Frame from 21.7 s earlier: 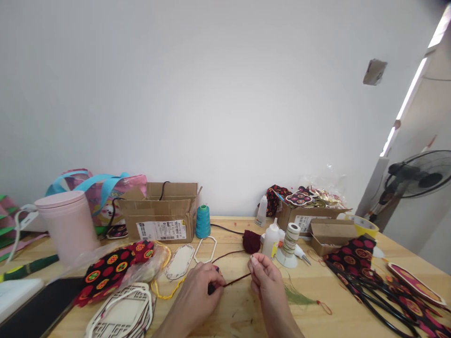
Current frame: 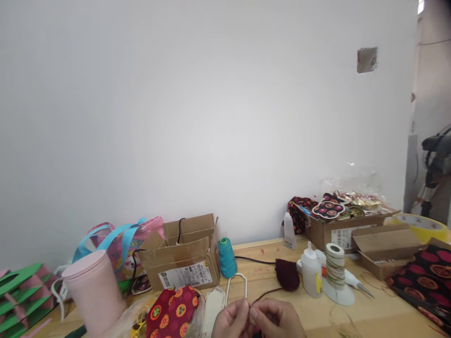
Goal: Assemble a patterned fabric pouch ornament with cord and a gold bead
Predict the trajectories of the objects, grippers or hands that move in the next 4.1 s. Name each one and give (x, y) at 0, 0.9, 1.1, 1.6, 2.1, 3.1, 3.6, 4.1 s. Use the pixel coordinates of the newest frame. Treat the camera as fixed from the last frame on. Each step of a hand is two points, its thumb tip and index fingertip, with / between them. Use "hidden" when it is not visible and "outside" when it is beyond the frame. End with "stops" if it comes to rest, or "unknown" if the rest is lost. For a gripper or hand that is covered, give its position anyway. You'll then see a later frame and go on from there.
left hand: (248, 299)/(253, 308) (247, 306)/(245, 299) (248, 308)/(245, 299) (248, 308)/(245, 298) (249, 309)/(246, 298) (250, 309)/(250, 306) stops

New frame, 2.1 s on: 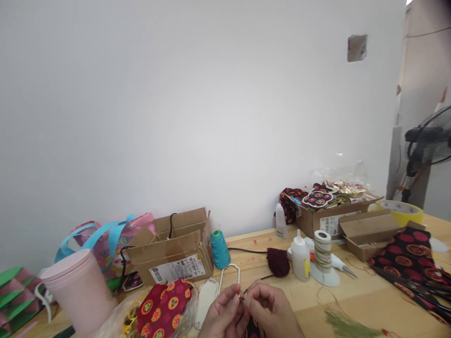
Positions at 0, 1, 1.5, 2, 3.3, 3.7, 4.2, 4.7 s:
dark patterned fabric pouch: (252, 330) outside stops
dark red cord: (245, 295) (245, 301) (243, 299) (242, 301) (243, 303) stops
left hand: (240, 297)/(237, 287) (240, 297)/(240, 294) (240, 297)/(237, 291) (239, 294)/(238, 292) (240, 297)/(238, 293) (241, 298)/(242, 296) (242, 298)/(243, 299) (239, 297)/(240, 294)

